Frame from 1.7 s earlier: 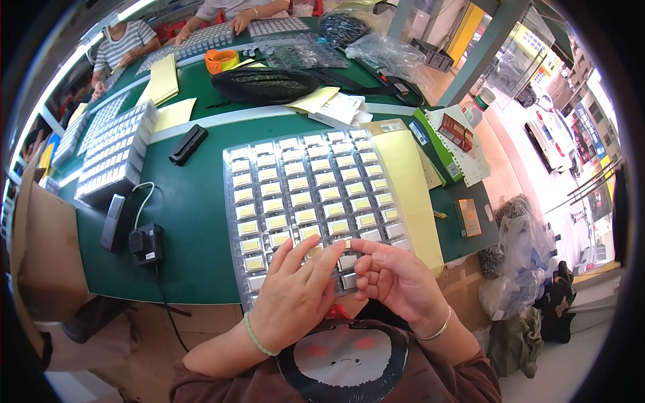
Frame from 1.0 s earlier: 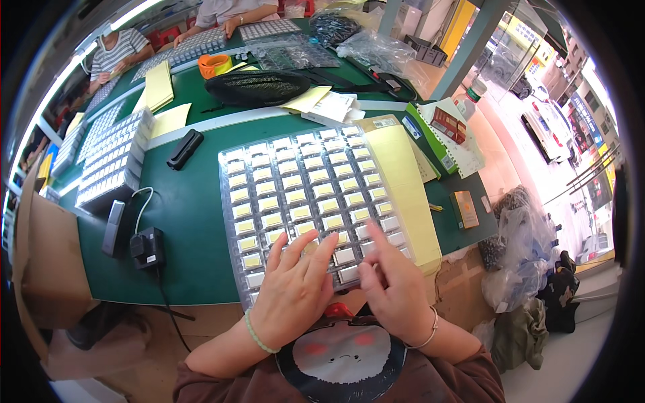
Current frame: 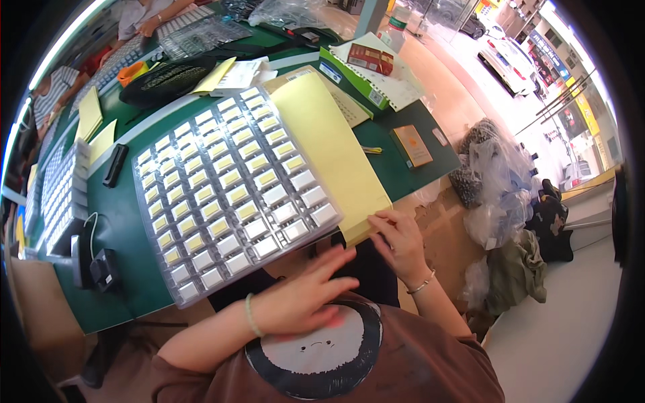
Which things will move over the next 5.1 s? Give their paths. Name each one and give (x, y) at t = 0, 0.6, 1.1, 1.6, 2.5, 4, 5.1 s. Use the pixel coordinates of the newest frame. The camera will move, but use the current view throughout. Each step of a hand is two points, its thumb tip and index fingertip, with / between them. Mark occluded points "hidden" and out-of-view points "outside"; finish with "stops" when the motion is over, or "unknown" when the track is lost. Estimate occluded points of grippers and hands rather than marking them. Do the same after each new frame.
small yellow sticker: hidden hidden (333, 196) (282, 194) (282, 196) (273, 194) (273, 194)
left hand: (334, 307)/(357, 281) (341, 275)/(347, 248) (343, 296)/(351, 275) (273, 246)/(261, 194) (271, 246)/(266, 193) (344, 294)/(359, 267) (345, 287)/(355, 264)
right hand: (376, 232)/(374, 213) (367, 233)/(366, 222) (364, 203)/(343, 196) (311, 181)/(292, 191) (309, 187)/(292, 194) (366, 236)/(364, 214) (356, 180)/(341, 180)

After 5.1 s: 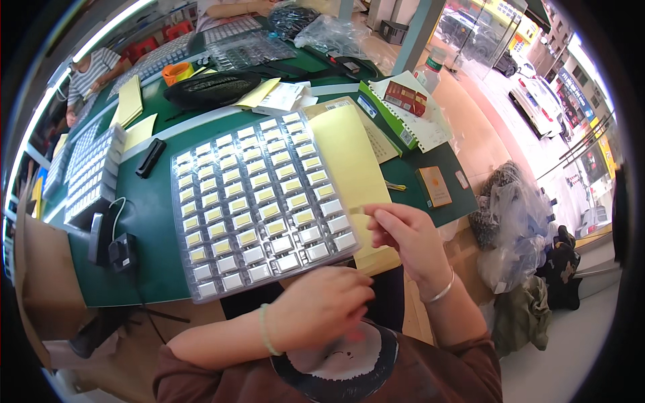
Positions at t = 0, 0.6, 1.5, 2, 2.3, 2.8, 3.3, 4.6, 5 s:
small yellow sticker: (356, 211) (335, 207) stops
small yellow sticker: hidden hidden hidden hidden hidden hidden (362, 256) (349, 226) (343, 225)
left hand: (354, 310)/(366, 290) (325, 262)/(321, 204) (323, 257)/(327, 209) (321, 258)/(324, 208) (319, 257)/(328, 211) (350, 314)/(364, 289) (350, 305)/(352, 285) (338, 304)/(353, 277) (322, 267)/(326, 216)
right hand: (379, 214)/(365, 212) (359, 201)/(345, 208) (354, 217)/(346, 197) (351, 229)/(338, 201) (373, 223)/(362, 196) (371, 266)/(369, 247) (368, 266)/(370, 256) (367, 224)/(356, 227) (360, 219)/(349, 227)

